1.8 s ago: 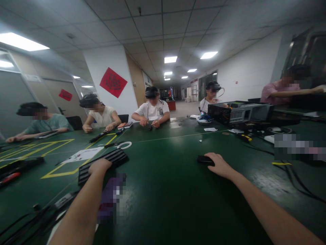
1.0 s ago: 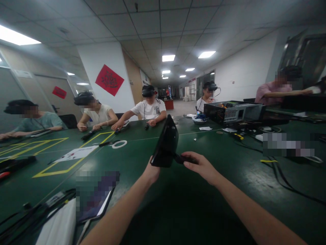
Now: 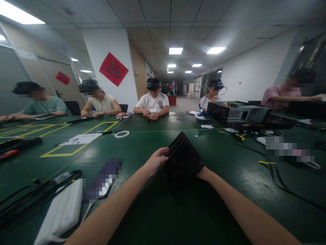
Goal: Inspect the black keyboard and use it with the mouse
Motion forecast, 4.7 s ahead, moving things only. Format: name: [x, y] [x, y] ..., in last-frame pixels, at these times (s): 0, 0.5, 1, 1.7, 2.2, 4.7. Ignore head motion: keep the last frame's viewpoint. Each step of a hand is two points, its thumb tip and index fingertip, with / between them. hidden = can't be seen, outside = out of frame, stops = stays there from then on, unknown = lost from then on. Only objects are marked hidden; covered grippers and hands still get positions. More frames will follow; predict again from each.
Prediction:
black computer mouse: hidden hidden hidden [188, 179] [190, 168] [181, 167]
left hand: [168, 161]/[169, 151] [165, 151]/[165, 157] [173, 160]/[171, 159] [172, 161]/[173, 164] [173, 161]/[172, 163] unknown
right hand: [182, 164]/[178, 160] [183, 166]/[177, 159] [183, 164]/[179, 161] [185, 165]/[183, 165] [185, 162]/[182, 162] [181, 172]/[178, 163]

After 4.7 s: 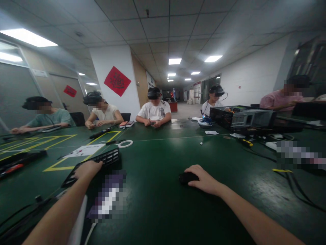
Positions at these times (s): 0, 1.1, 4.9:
black keyboard: hidden [97, 165] [185, 162]
black computer mouse: [188, 178] [232, 158] [196, 167]
right hand: [189, 184]/[185, 173] [230, 159]/[234, 154] [193, 173]/[190, 161]

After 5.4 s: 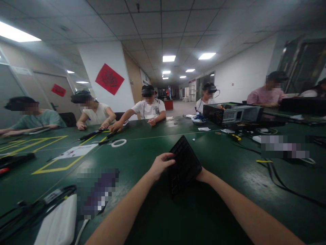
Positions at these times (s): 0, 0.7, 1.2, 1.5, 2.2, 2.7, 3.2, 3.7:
left hand: [172, 161]/[170, 156] [149, 158]/[148, 158] [166, 158]/[165, 158] [170, 161]/[170, 161] [173, 167]/[174, 166] [175, 164]/[173, 168] [173, 167]/[175, 164] [171, 164]/[172, 163]

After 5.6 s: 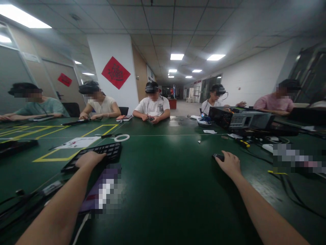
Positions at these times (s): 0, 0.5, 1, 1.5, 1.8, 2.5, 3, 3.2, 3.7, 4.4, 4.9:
black keyboard: [95, 157] [96, 156] [97, 155] [157, 129] [192, 156] [196, 166] stops
black computer mouse: [220, 157] [220, 158] [218, 158] [206, 154] [200, 162] hidden hidden hidden hidden hidden hidden
right hand: [217, 157]/[223, 152] [218, 157]/[223, 152] [217, 159]/[220, 154] [205, 158]/[204, 151] [194, 166]/[192, 155] [192, 168]/[188, 161] [193, 171]/[188, 166] [194, 167]/[186, 163] [195, 167]/[187, 165] [194, 169]/[187, 163] [195, 169]/[189, 165]

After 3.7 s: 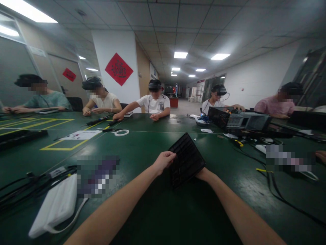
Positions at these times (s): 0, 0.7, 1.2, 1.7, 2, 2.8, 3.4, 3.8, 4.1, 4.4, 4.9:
black keyboard: [186, 160] [186, 160] [186, 160] [186, 160] [186, 160] [186, 160] [187, 160] [151, 133] [122, 142] [93, 150] [96, 149]
left hand: [178, 155]/[174, 159] [179, 156]/[176, 159] [176, 159]/[175, 160] [176, 160]/[176, 160] [176, 159]/[175, 160] [173, 155]/[172, 155] [181, 168]/[178, 157] [152, 136]/[145, 141] unknown
right hand: [185, 162]/[179, 160] [185, 164]/[180, 158] [186, 163]/[181, 160] [185, 164]/[181, 162] [186, 161]/[181, 160] [184, 161]/[179, 157] [185, 164]/[181, 160] [184, 171]/[180, 160] [185, 170]/[180, 160] [185, 171]/[180, 160] [189, 166]/[185, 156]

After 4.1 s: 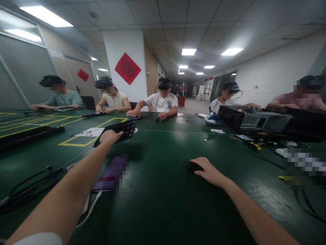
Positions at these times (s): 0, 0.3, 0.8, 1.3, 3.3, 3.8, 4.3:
black keyboard: [132, 140] [105, 147] [108, 146] [108, 146] hidden [107, 145] [104, 144]
black computer mouse: [195, 167] [195, 167] [200, 162] [233, 159] stops
right hand: [196, 171]/[190, 161] [196, 172]/[191, 160] [201, 168]/[196, 156] [232, 158]/[236, 154] stops

